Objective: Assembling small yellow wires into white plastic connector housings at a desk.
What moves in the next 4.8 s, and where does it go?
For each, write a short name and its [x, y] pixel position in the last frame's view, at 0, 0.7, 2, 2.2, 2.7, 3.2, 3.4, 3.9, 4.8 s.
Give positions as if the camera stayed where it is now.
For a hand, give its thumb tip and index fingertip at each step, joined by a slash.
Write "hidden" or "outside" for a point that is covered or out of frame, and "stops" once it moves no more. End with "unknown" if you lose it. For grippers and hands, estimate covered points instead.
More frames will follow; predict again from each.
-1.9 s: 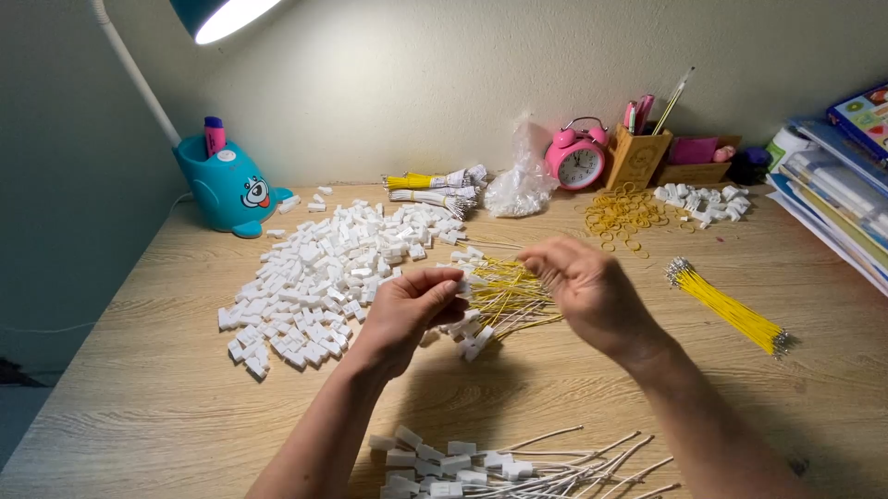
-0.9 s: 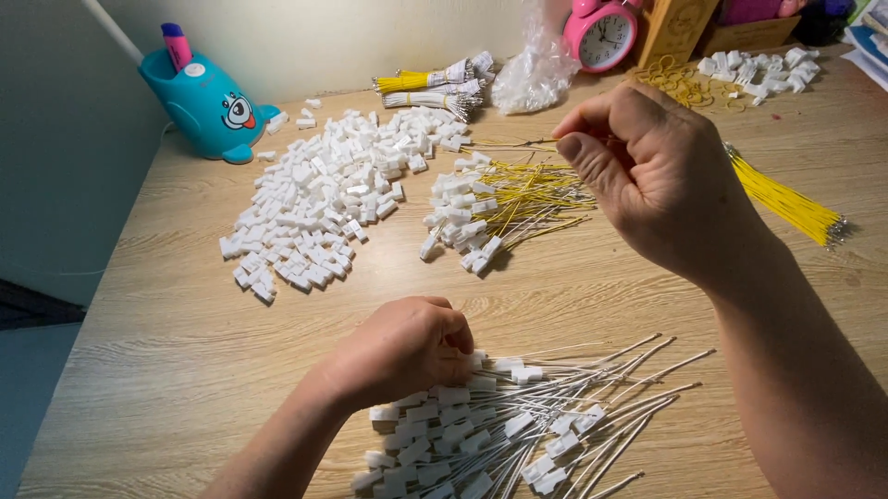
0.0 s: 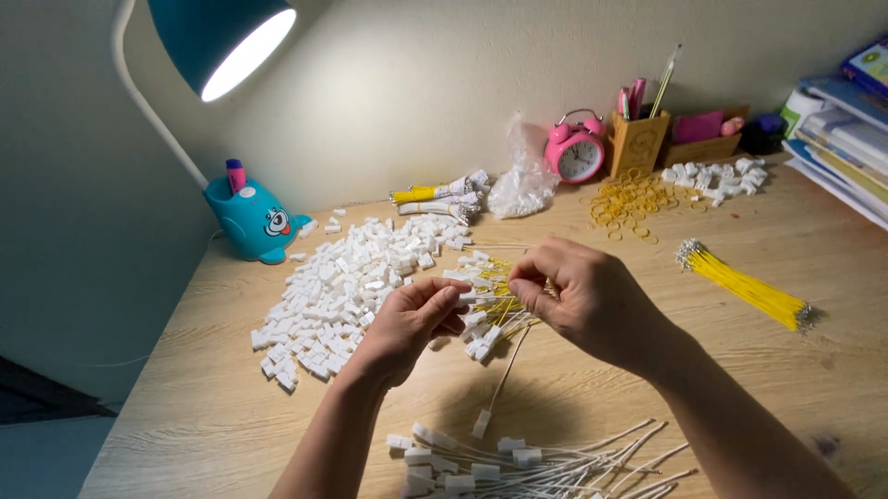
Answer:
single yellow wire: [504, 284] [497, 287] [497, 295] [496, 295] [491, 299] hidden hidden hidden hidden
white connector with wire: [481, 423] [481, 423] [481, 423] [481, 423] [481, 423] [481, 423] [484, 426] [484, 363] [470, 307]
left hand: [455, 289]/[467, 286] [459, 281]/[478, 288] [460, 284]/[479, 290] [466, 285]/[484, 292] [465, 284]/[483, 290] [459, 277]/[466, 275] [462, 283]/[464, 275] [456, 286]/[460, 279] [479, 308]/[473, 309]
right hand: [513, 289]/[516, 285] [502, 288]/[506, 290] [506, 294]/[508, 296] [504, 295]/[505, 296] [494, 297]/[496, 300] [479, 320]/[477, 313] [497, 400]/[493, 381] [509, 356]/[527, 351] [703, 274]/[716, 278]

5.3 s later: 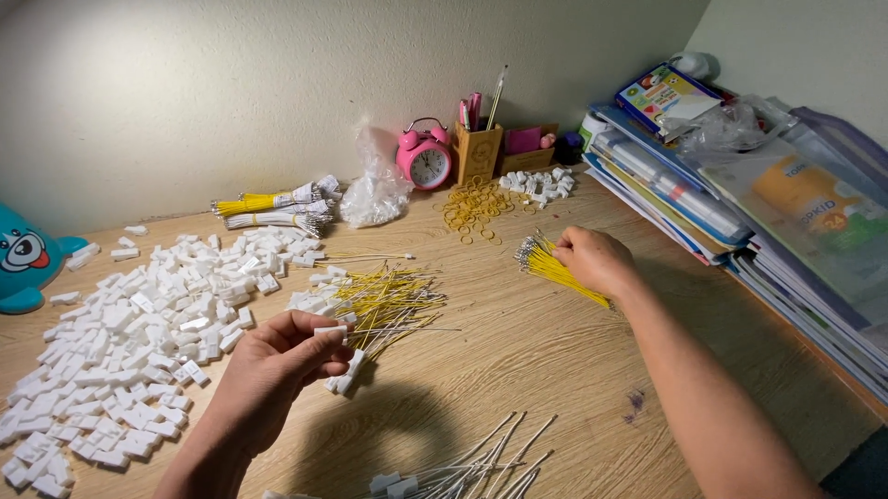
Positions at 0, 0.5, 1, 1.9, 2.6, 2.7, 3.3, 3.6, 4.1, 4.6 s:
small bunch of yellow wires: hidden [574, 227] [590, 219] [366, 288] [374, 289] stops
white connector with wire: [330, 334] [331, 330] [329, 333] [316, 313] [331, 319] [329, 317] [324, 316] [325, 322] [336, 318] [325, 322]
left hand: [339, 335]/[339, 335] [340, 333]/[338, 332] [342, 335]/[345, 325] [320, 308]/[330, 304] [336, 312]/[341, 315] [333, 310]/[339, 315] [324, 306]/[333, 312] [310, 303]/[333, 301] [329, 312]/[343, 306] [315, 322]/[326, 292]
right hand: [555, 253]/[560, 260] [577, 230]/[567, 232] [570, 222]/[568, 230] [360, 302]/[356, 308] [358, 313]/[356, 313] [357, 307]/[356, 312] [349, 310]/[353, 309] [361, 300]/[360, 302] [359, 315]/[351, 308] [359, 315]/[358, 304]

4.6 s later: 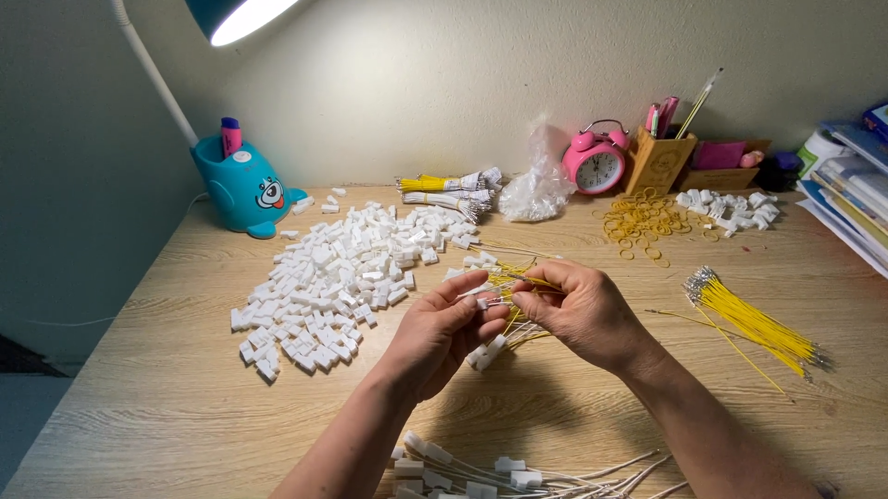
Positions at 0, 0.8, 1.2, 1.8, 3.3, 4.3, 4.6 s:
small bunch of yellow wires: [534, 283] [537, 283] [537, 284] [537, 286] [637, 199] [540, 275] [530, 286]
left hand: [472, 299]/[485, 275] [474, 297]/[479, 273] [479, 297]/[481, 275] [483, 298]/[489, 283] [494, 335]/[491, 287] [502, 312]/[497, 287] [497, 300]/[493, 297]
right hand: [514, 303]/[514, 293] [514, 303]/[518, 300] [518, 302]/[516, 300] [514, 301]/[519, 302] [648, 202]/[633, 214] [523, 282]/[522, 300] [517, 294]/[512, 302]

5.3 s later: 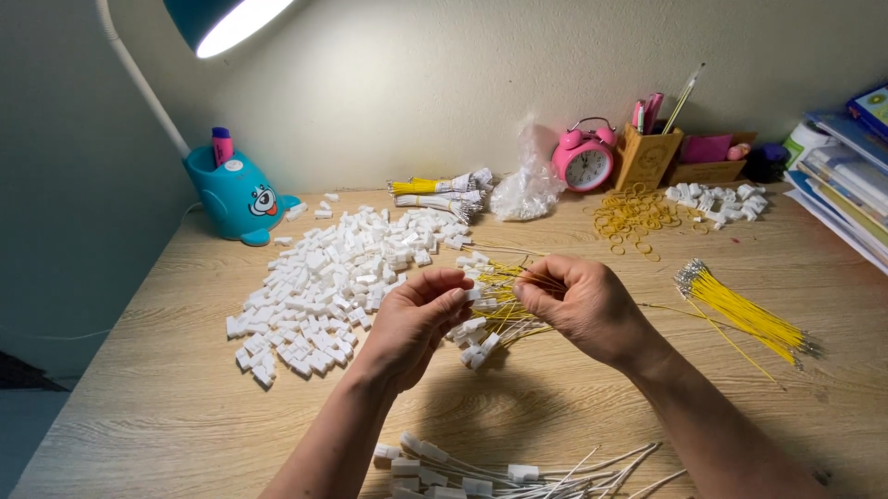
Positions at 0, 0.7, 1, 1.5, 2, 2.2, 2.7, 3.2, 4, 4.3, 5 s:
small bunch of yellow wires: [536, 280] [531, 292] [530, 292] [522, 298] [514, 296] [514, 298] [555, 255] [616, 206] [550, 266] [539, 271] [532, 287]
white connector with wire: [473, 292] [478, 302] [478, 303] [482, 309] [487, 308] [486, 310] [478, 295] hidden hidden hidden hidden
white connector with wire: hidden hidden hidden hidden hidden hidden hidden hidden [503, 328] [471, 290] [481, 301]
left hand: [465, 291]/[463, 275] [467, 297]/[466, 276] [466, 298]/[465, 278] [470, 300]/[468, 279] [477, 301]/[473, 284] [477, 302]/[473, 284] [476, 293]/[465, 273] [531, 388]/[534, 345] [506, 329]/[507, 334] [467, 287]/[472, 281] [471, 289]/[479, 292]
right hand: [519, 297]/[518, 293] [517, 303]/[514, 297] [517, 307]/[512, 299] [510, 312]/[504, 307] [503, 306]/[505, 304] [503, 310]/[504, 306] [535, 259]/[525, 261] [609, 217]/[601, 223] [534, 278]/[534, 286] [521, 288]/[525, 288] [516, 305]/[517, 304]

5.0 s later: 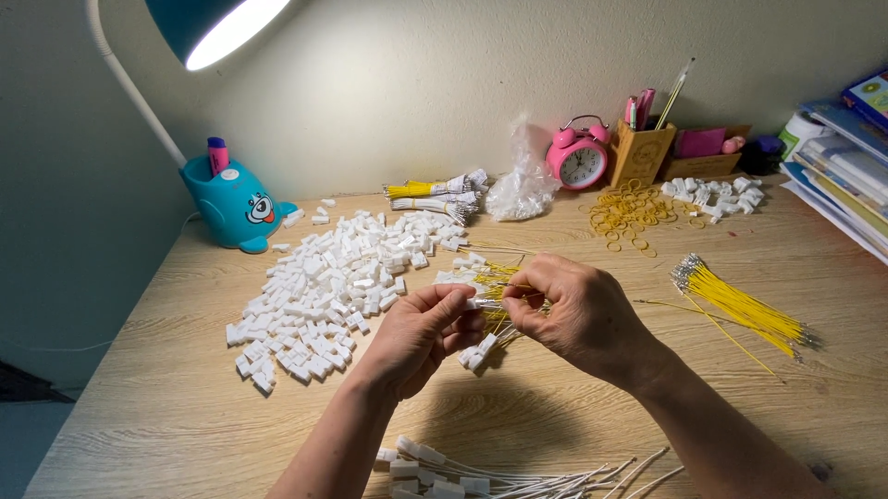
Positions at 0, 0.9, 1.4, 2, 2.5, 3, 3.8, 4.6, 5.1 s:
small bunch of yellow wires: [523, 287] [518, 292] [516, 295] [518, 289] [521, 291] [510, 301] [607, 202] [558, 238] [530, 272]
white connector with wire: hidden hidden hidden hidden hidden hidden hidden [441, 441] [473, 284]
left hand: [464, 290]/[473, 292] [466, 292]/[473, 294] [466, 291]/[472, 293] [464, 295]/[474, 284] [464, 298]/[476, 289] [467, 301]/[477, 295] [480, 316]/[479, 284] [443, 449]/[444, 438] [466, 280]/[473, 272]
right hand: [508, 305]/[509, 303] [504, 303]/[503, 300] [499, 305]/[500, 302] [504, 300]/[506, 297] [505, 302]/[505, 299] [492, 305]/[496, 307] [607, 210]/[606, 222] [570, 255]/[572, 258] [530, 285]/[530, 284]

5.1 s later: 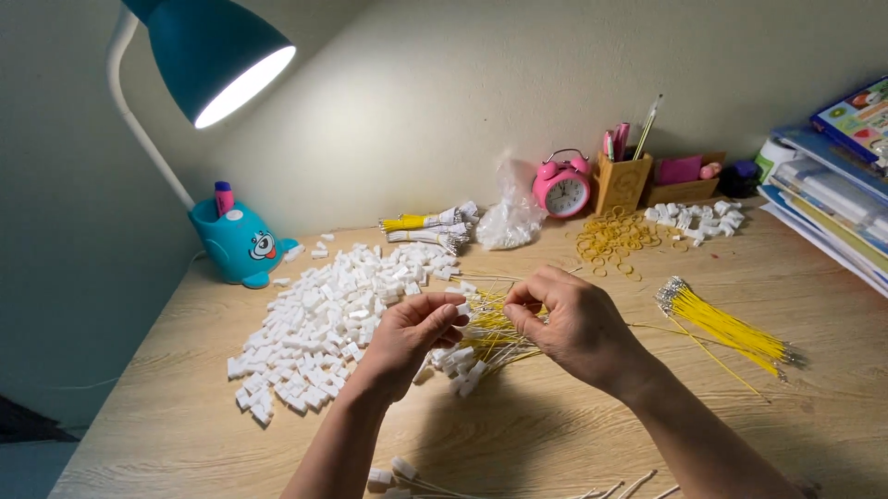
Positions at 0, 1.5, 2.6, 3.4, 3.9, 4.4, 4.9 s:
bundle of yellow wires: [724, 326] [724, 326] [724, 326] [724, 326] [724, 326] [700, 315] [698, 312]
small bunch of yellow wires: [511, 298] [500, 319] hidden hidden hidden hidden hidden
white connector with wire: [461, 310] [478, 325] hidden hidden hidden hidden hidden
pile of white-wired connectors: [416, 488] [416, 488] [416, 488] outside [576, 463] stops
pile of connectors with yellow and white wires: [486, 331] [486, 331] [486, 331] [486, 331] [486, 331] [501, 314] [496, 308]
left hand: [454, 307]/[461, 299] [471, 322]/[478, 315] [411, 438]/[420, 410] outside [544, 473]/[551, 421] [519, 375]/[523, 328] [503, 381]/[517, 328]
right hand: [511, 310]/[511, 309] [495, 319]/[502, 324] outside outside [660, 336]/[659, 311] [683, 339]/[702, 320] [685, 342]/[695, 326]

